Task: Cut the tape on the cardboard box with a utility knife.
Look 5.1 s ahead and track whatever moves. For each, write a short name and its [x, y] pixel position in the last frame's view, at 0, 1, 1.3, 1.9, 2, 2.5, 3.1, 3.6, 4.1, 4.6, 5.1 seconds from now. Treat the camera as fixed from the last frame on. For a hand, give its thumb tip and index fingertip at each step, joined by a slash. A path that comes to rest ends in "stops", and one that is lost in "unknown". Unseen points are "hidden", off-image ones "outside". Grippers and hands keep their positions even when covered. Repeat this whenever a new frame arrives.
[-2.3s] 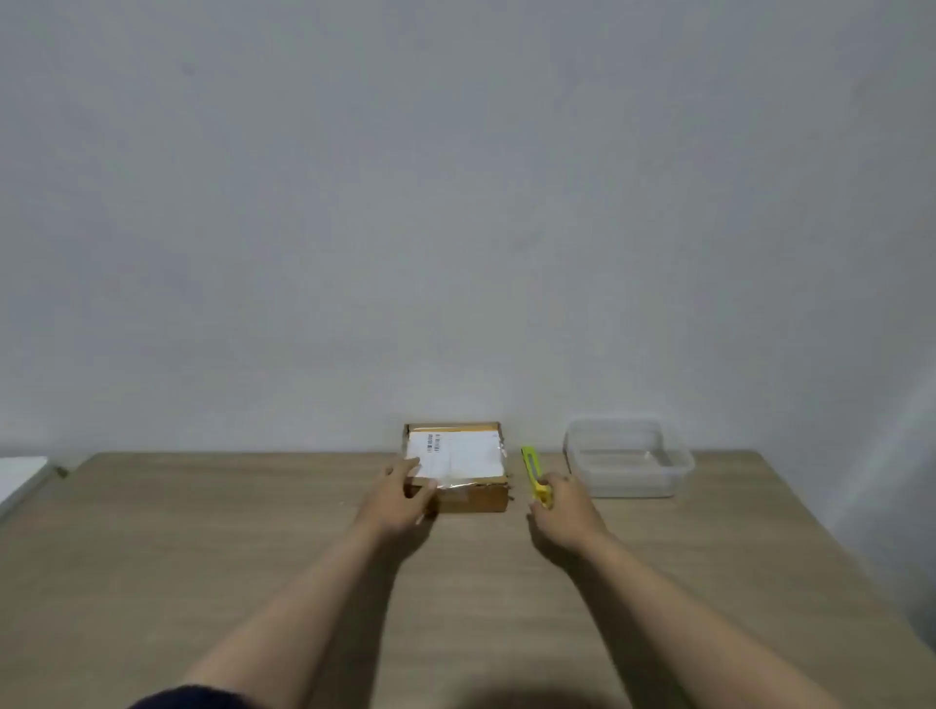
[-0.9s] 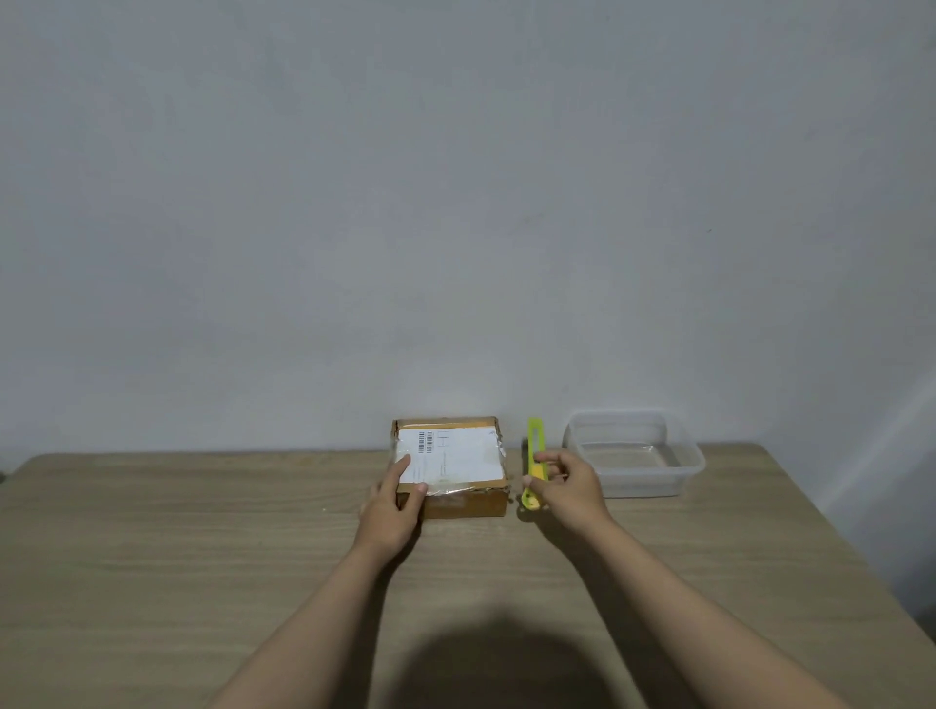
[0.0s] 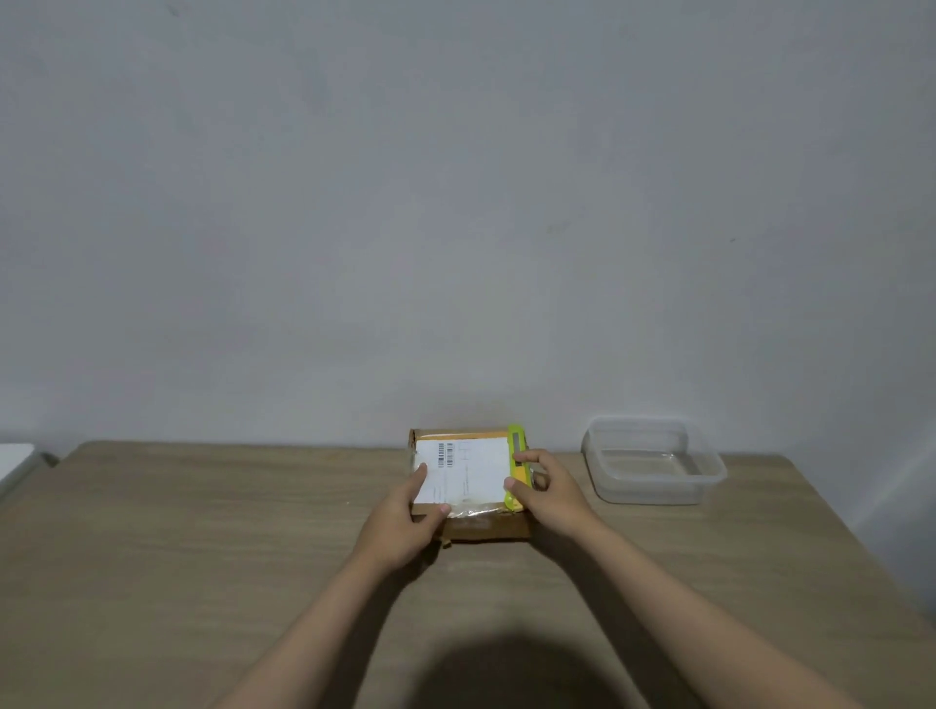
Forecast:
cardboard box with white label: [469, 481] [483, 632] [484, 631] [483, 628] [481, 629] [483, 636] [483, 634] [484, 638] [500, 657] [501, 649] [542, 649]
yellow-green utility knife: [516, 468] [607, 615] [620, 637] [612, 650] [610, 646] [587, 628] [583, 633] [606, 684] [639, 672] [642, 704] [677, 698]
left hand: [444, 506]/[420, 465] [446, 675]/[421, 597] [446, 675]/[423, 596] [444, 675]/[425, 597] [443, 676]/[424, 597] [451, 689]/[426, 598] [461, 693]/[425, 601] [464, 698]/[428, 601] [444, 685]/[447, 659] outside/[422, 586] outside/[500, 605]
right hand: [507, 483]/[513, 462] [618, 643]/[603, 594] [624, 650]/[620, 629] [611, 643]/[599, 608] [609, 643]/[594, 600] [590, 640]/[577, 602] [590, 649]/[572, 613] [599, 689]/[583, 662] [638, 682]/[621, 632] outside/[629, 664] [681, 707]/[666, 658]

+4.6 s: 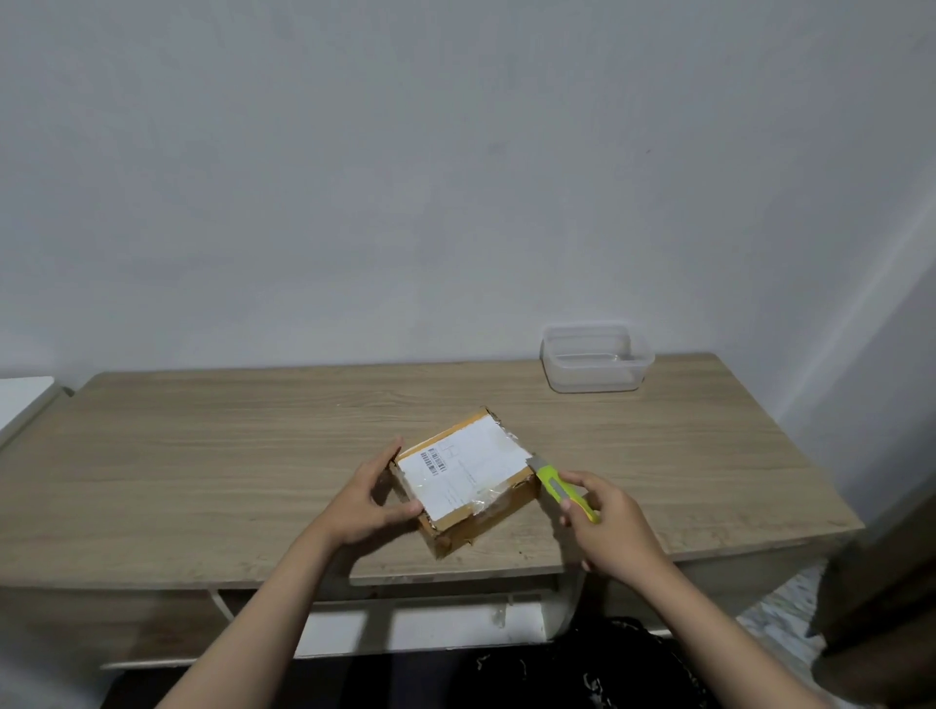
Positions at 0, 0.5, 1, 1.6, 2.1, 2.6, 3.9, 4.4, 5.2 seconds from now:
cardboard box with white label: [465, 479] [494, 472] [494, 472] [494, 470] [494, 473] [503, 478] [512, 472] stops
yellow-green utility knife: [565, 493] [593, 493] [581, 471] [579, 492] [586, 525] [606, 512] [598, 471] [585, 462] [593, 480]
left hand: [429, 513]/[402, 445] [476, 516]/[463, 447] [479, 516]/[462, 455] [480, 516]/[460, 454] [481, 516]/[460, 456] [465, 492]/[470, 478] [488, 508]/[463, 440] [494, 508]/[465, 443] [495, 504]/[461, 444]
right hand: [566, 499]/[557, 470] [595, 496]/[587, 471] [574, 469]/[573, 447] [577, 489]/[570, 467] [581, 517]/[564, 496] [603, 505]/[596, 479] [599, 481]/[591, 450] [590, 475]/[582, 464] [605, 498]/[591, 483]

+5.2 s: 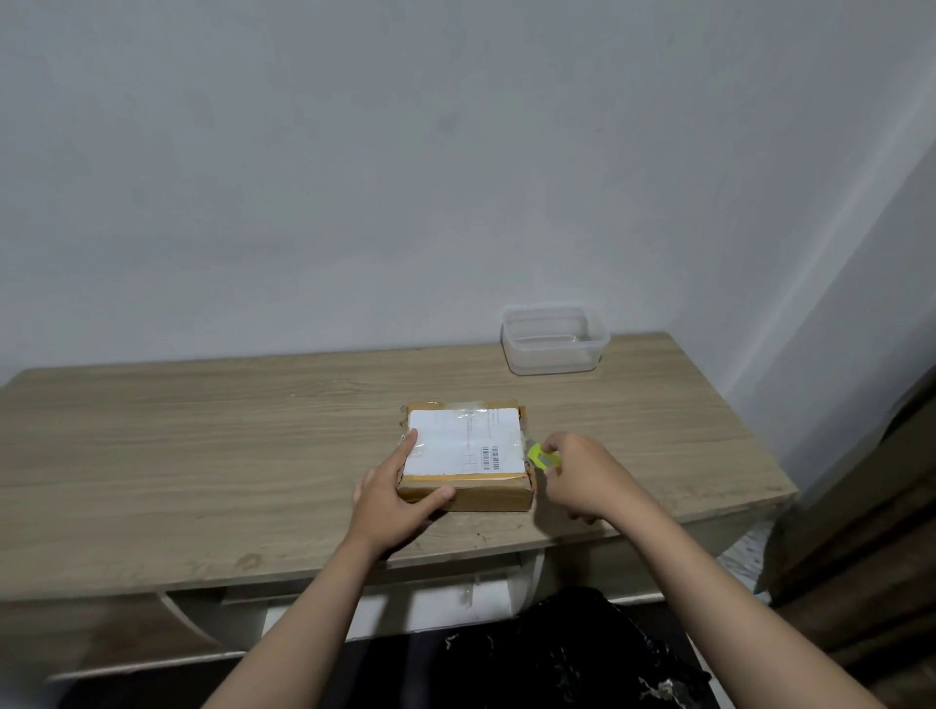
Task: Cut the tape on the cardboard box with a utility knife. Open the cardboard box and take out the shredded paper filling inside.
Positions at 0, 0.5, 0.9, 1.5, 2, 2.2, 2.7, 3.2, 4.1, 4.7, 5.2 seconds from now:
cardboard box with white label: [467, 456] [466, 457] [470, 460] [471, 461] [468, 460] [468, 460] [469, 461] [454, 450] [458, 446] [421, 418] [415, 409]
yellow-green utility knife: [546, 459] [539, 456] [549, 469] [548, 473] [540, 476] [535, 477] [574, 482] [562, 501] [532, 480] [531, 427] [483, 362]
left hand: [450, 488]/[417, 430] [451, 488]/[417, 429] [449, 488]/[418, 431] [448, 488]/[423, 437] [447, 486]/[419, 438] [447, 487]/[419, 438] [445, 490]/[420, 439] [491, 483]/[418, 448] [472, 483]/[411, 457] [377, 445]/[372, 414] [398, 437]/[363, 413]
right hand: [556, 476]/[544, 462] [551, 473]/[539, 460] [562, 484]/[549, 473] [565, 479]/[548, 471] [549, 490]/[535, 494] [545, 492]/[530, 495] [581, 490]/[564, 466] [566, 490]/[548, 454] [533, 474]/[520, 436] [530, 426]/[531, 411] [483, 375]/[483, 363]

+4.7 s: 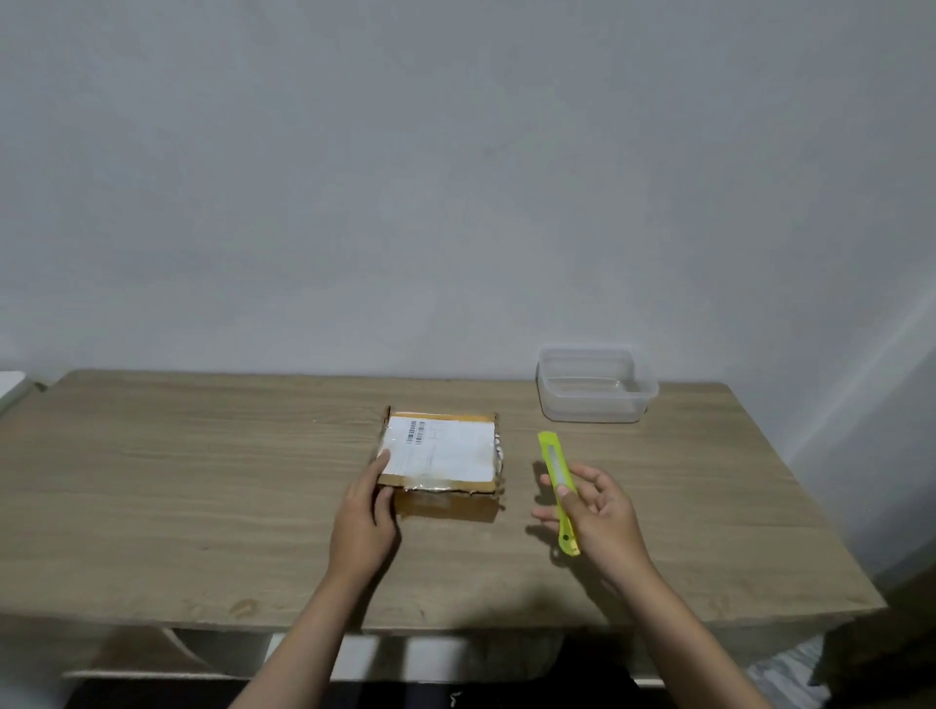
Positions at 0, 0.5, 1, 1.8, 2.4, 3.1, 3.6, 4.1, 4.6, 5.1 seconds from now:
cardboard box with white label: [440, 462] [436, 449] [436, 449] [424, 528] stops
yellow-green utility knife: [560, 491] [514, 404] stops
left hand: [391, 490]/[389, 455] [414, 483]/[380, 451] [414, 478]/[378, 450] [390, 537]/[348, 496] [386, 496]/[347, 461] [389, 507]/[394, 500] [397, 538]/[391, 504] [403, 526]/[412, 465] [401, 561]/[423, 479] [396, 542]/[427, 464]
right hand: [559, 490]/[562, 472] [513, 417]/[514, 403] [509, 419]/[505, 401] [473, 525]/[490, 471] [464, 502]/[496, 426] [465, 487]/[497, 410] [487, 459]/[491, 447] [432, 540]/[451, 466] [442, 568]/[434, 473] [444, 561]/[437, 466]

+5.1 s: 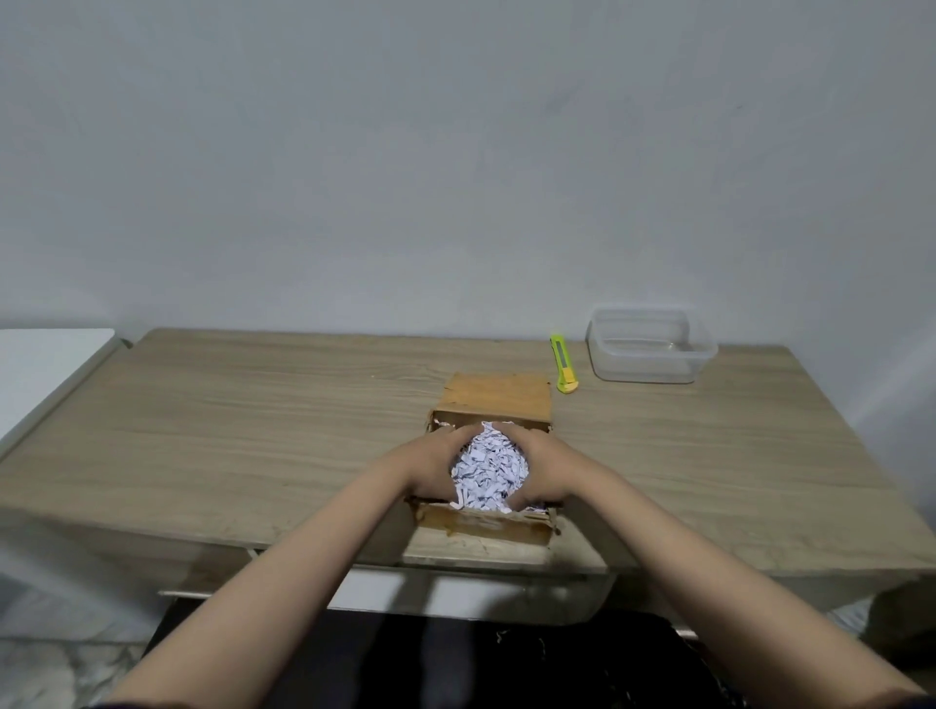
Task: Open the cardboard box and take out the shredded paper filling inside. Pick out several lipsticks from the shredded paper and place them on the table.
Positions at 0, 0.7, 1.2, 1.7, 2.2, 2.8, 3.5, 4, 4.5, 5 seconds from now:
white shredded paper filling: [488, 469] [487, 471] [488, 471] [489, 466] [491, 460] [540, 393] [718, 452] [743, 452] [719, 455] [734, 461]
left hand: [459, 490]/[486, 420] [466, 489]/[469, 439] [472, 484]/[476, 445] [480, 488]/[482, 441] [472, 483]/[484, 431] [515, 410]/[535, 358] [698, 469]/[694, 424] [734, 457]/[717, 416] [662, 452]/[664, 417] [717, 458]/[708, 417]
right hand: [504, 508]/[495, 422] [502, 493]/[494, 439] [505, 503]/[496, 445] [504, 497]/[492, 436] [508, 487]/[493, 430] [565, 418]/[552, 364] [735, 477]/[712, 426] [755, 438]/[747, 418] [770, 461]/[747, 442] [749, 447]/[722, 426]

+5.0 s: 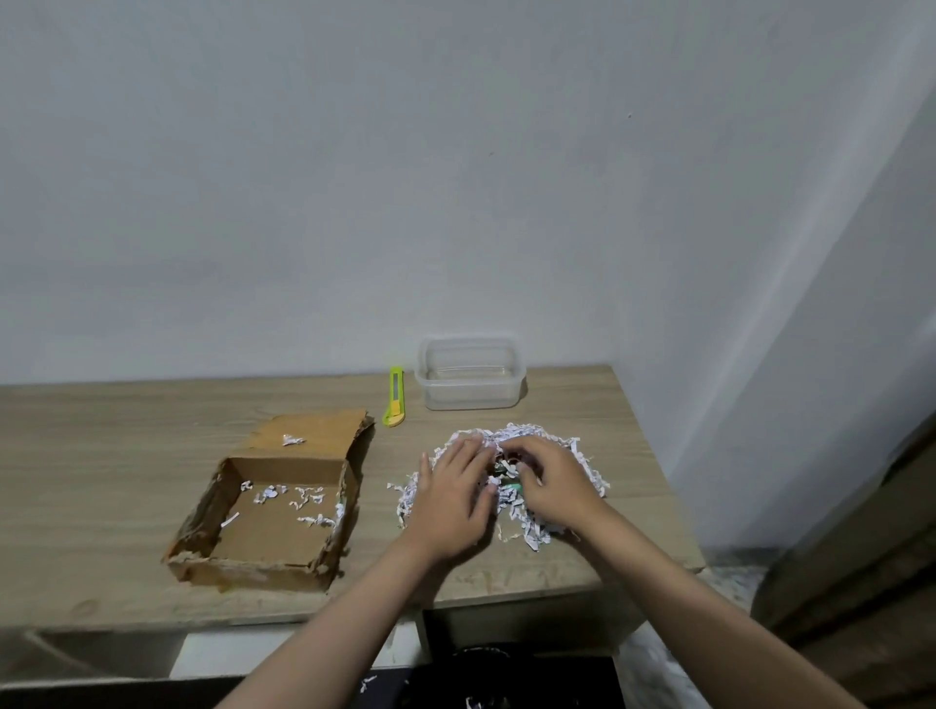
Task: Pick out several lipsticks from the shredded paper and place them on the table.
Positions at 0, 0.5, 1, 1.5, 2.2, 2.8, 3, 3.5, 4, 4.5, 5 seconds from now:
white shredded paper filling: [507, 482] [514, 482] [512, 474] [510, 476] [507, 477] [507, 477] [507, 477] [507, 477] [507, 477] [498, 480] [531, 475]
boxed lipstick and green tube bundle: hidden [495, 462] [479, 462] [476, 458] [553, 377] [578, 395] [570, 399] stops
boxed lipstick and green tube bundle: hidden [515, 482] [515, 482] [515, 482] [515, 482] [515, 482] [515, 482] [515, 482] [493, 472] [511, 440] [579, 407]
left hand: [491, 481]/[492, 441] [452, 486]/[431, 451] [453, 485]/[437, 453] [451, 494]/[437, 461] [450, 494]/[440, 464] [455, 490]/[435, 456] [455, 491]/[435, 455] [445, 499]/[427, 462] [455, 495]/[439, 463] [454, 495]/[427, 456] [497, 487]/[457, 445]
right hand: [522, 468]/[501, 449] [530, 469]/[526, 450] [478, 463]/[473, 450] [470, 457]/[467, 444] [554, 360]/[559, 358] [569, 373]/[570, 384] [576, 385]/[575, 387] [516, 462]/[510, 458] [482, 471]/[475, 460] [525, 419]/[520, 400] [604, 419]/[608, 408]

